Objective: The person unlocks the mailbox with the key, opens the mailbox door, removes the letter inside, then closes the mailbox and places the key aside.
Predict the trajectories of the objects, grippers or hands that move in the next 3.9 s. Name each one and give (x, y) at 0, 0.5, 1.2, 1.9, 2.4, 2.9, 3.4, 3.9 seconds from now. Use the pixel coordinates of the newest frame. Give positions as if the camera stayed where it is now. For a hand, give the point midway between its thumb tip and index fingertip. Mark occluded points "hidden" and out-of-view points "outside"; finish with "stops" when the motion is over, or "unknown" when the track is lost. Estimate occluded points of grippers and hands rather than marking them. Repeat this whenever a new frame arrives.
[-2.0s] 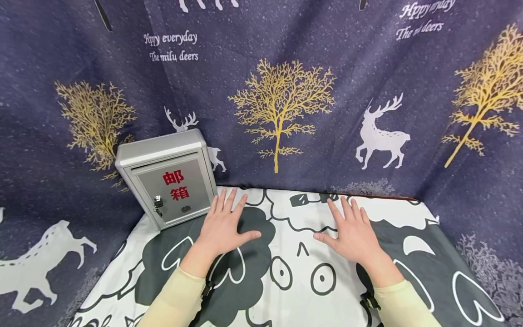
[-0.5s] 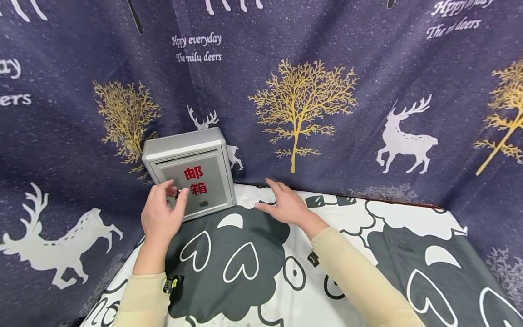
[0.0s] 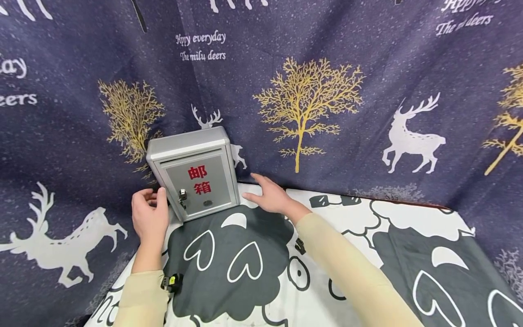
silver metal mailbox: (195, 174) (195, 174) (195, 175) (195, 175) (205, 174) (223, 174) (244, 175) (270, 176)
left hand: (153, 190) (160, 188) (161, 187) (161, 186) (170, 186) (188, 185) (208, 182) (231, 182)
right hand: (247, 183) (238, 176) (229, 170) (229, 172) (240, 172) (258, 175) (279, 179) (303, 185)

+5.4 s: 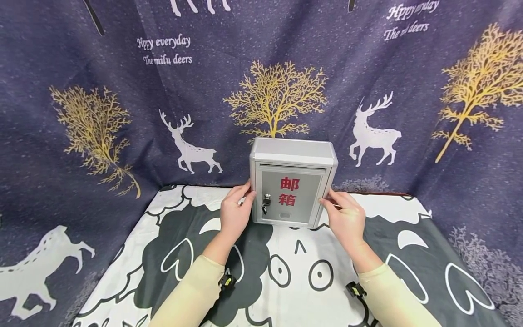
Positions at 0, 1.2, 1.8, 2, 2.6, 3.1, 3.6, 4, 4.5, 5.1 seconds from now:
right hand: (323, 195) (325, 195) (326, 195) (328, 194) (310, 201) (278, 202) (268, 203) stops

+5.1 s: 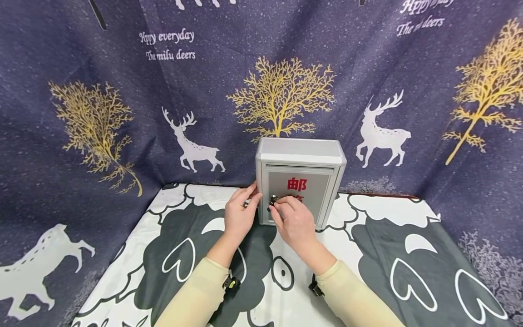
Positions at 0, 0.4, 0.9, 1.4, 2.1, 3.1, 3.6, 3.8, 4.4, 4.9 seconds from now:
black-headed mailbox keys: (272, 203) (273, 204) (273, 204) (273, 203) (273, 204) (278, 218) (284, 229) (288, 233) (305, 247) (320, 253)
right hand: (272, 207) (272, 208) (272, 208) (272, 209) (272, 209) (279, 225) (287, 234) (291, 238) (310, 251) (324, 254)

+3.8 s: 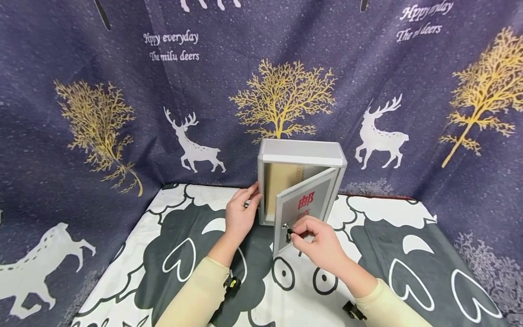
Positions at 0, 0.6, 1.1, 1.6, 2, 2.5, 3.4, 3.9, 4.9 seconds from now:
black-headed mailbox keys: (289, 233) (306, 247) (321, 253) (329, 255) (339, 257) (352, 259) (360, 260) stops
left hand: (259, 190) (259, 190) (258, 190) (258, 190) (259, 190) (259, 190) (259, 190) (253, 188) (285, 194)
right hand: (292, 238) (311, 251) (325, 254) (333, 256) (342, 257) (351, 256) (358, 252) stops

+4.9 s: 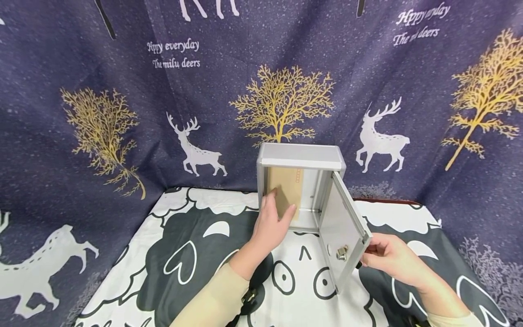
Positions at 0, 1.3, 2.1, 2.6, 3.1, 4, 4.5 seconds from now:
brown paper envelope: (285, 190) (286, 185) (293, 195) (295, 196) (297, 197) (296, 205) (291, 211)
left hand: (284, 197) (280, 182) (278, 181) (284, 188) (286, 189) (286, 197) (279, 202)

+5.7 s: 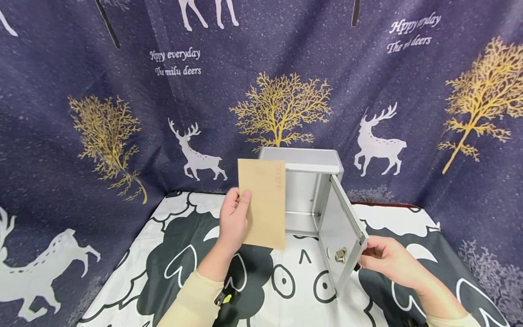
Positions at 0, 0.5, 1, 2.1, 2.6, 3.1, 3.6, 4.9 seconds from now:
brown paper envelope: (262, 203) (227, 190) (215, 197) (205, 222) (203, 225) (203, 227) (203, 227) (210, 229)
left hand: (248, 194) (213, 182) (201, 189) (192, 211) (189, 215) (189, 216) (189, 218) (205, 184)

